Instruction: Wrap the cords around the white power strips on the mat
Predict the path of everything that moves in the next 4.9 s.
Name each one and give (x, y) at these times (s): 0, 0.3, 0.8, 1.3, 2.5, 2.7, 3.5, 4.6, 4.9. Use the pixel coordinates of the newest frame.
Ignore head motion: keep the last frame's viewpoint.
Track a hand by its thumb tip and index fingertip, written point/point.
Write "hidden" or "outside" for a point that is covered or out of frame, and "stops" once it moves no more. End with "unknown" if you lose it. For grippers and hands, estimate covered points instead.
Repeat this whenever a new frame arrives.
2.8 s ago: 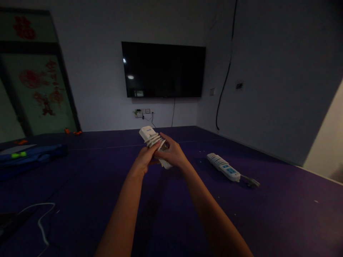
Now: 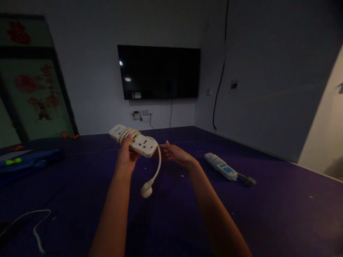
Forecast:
cream-white power strip with white cord: (133, 140) (141, 142) (138, 142) (127, 145) (128, 148) (117, 144) (128, 145) (158, 167) (154, 171)
left hand: (131, 136)/(133, 135) (140, 138)/(144, 137) (144, 138)/(140, 138) (128, 141)/(132, 138) (130, 146)/(132, 141) unknown
right hand: (164, 142)/(154, 149) (149, 151)/(145, 146) (150, 154)/(143, 141) (153, 143)/(148, 140) (186, 139)/(182, 141) (183, 143)/(180, 145) (180, 149)/(177, 141) unknown

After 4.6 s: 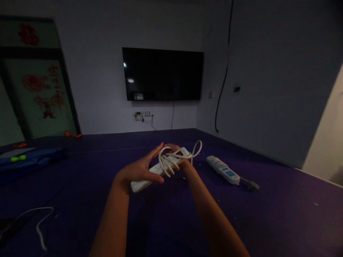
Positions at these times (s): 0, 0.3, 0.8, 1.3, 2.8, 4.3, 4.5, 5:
cream-white power strip with white cord: (161, 168) (156, 173) (137, 156) (126, 143) (157, 164) (145, 151) (146, 151) (155, 162)
left hand: (163, 181)/(165, 144) (157, 184)/(163, 153) (145, 159)/(141, 139) (131, 142)/(128, 131) (160, 176)/(161, 139) (150, 153)/(149, 133) (150, 153)/(150, 134) (159, 173)/(163, 142)

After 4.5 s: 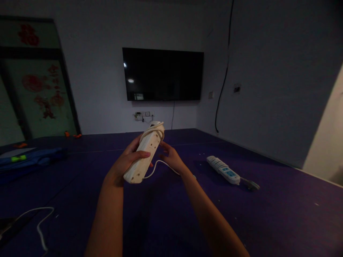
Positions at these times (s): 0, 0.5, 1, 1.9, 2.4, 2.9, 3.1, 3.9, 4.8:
cream-white power strip with white cord: (146, 151) (156, 162) (153, 173) (148, 161) (154, 167) (152, 177) (146, 175) (129, 174) (137, 184)
left hand: (151, 153)/(150, 134) (160, 173)/(164, 142) (155, 187)/(154, 145) (149, 172)/(156, 143) (155, 183)/(164, 150) (152, 193)/(158, 151) (144, 188)/(151, 153) (126, 183)/(132, 175) (125, 197)/(135, 184)
right hand: (159, 155)/(156, 141) (154, 157)/(152, 144) (162, 147)/(165, 149) (170, 155)/(165, 149) (160, 157)/(158, 154) (175, 140)/(173, 141) (180, 139)/(178, 140) (179, 143)/(177, 145) (170, 153)/(166, 152)

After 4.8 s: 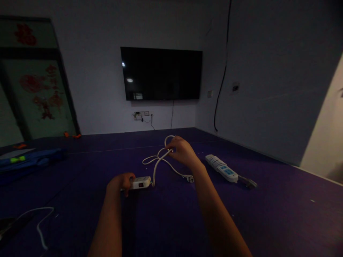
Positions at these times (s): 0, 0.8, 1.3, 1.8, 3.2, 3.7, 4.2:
cream-white power strip with white cord: (136, 183) (137, 190) (137, 190) (133, 190) (136, 191) stops
left hand: (125, 196)/(135, 183) (128, 200)/(136, 186) (130, 201)/(136, 186) (161, 161)/(160, 152) (115, 155)/(111, 157) (110, 150)/(109, 157) (118, 140)/(115, 146)
right hand: (168, 153)/(165, 152) (163, 149)/(163, 154) (176, 141)/(168, 147) (172, 151)/(161, 157) (187, 142)/(177, 148) (179, 155)/(176, 142) (177, 157)/(174, 159)

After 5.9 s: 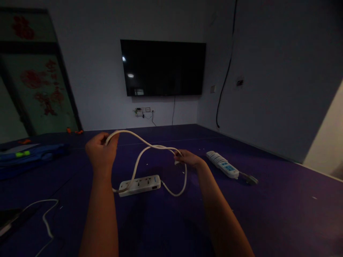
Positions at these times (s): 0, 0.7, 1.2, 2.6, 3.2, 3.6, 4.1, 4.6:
left hand: (118, 134)/(115, 141) (136, 149)/(131, 150) (153, 159)/(152, 158) (62, 146)/(43, 135) (66, 141)/(50, 130) (73, 138)/(59, 127) (108, 126)/(97, 115) (145, 133)/(145, 124)
right hand: (173, 160)/(175, 158) (177, 142)/(177, 144) (178, 140)/(178, 141) (162, 177)/(161, 176) (159, 177)/(161, 177) (157, 159)/(154, 158) (169, 135)/(167, 134) (168, 136)/(168, 131)

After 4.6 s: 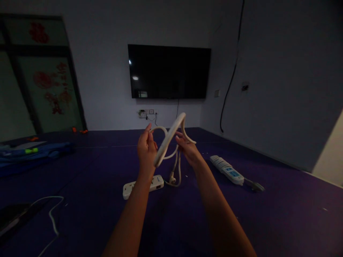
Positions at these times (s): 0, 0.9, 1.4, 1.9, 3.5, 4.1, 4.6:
cream-white power strip with white cord: (143, 186) (149, 185) (146, 186) (144, 187) (178, 168) (180, 171) (180, 172)
left hand: (152, 135)/(152, 127) (134, 133)/(139, 135) (155, 136)/(138, 131) (106, 133)/(114, 136) unknown
right hand: (174, 138)/(174, 134) (163, 152)/(175, 158) (150, 154)/(165, 162) (153, 170)/(163, 164) (188, 140)/(190, 146) (192, 152)/(192, 158) (193, 154)/(193, 161)

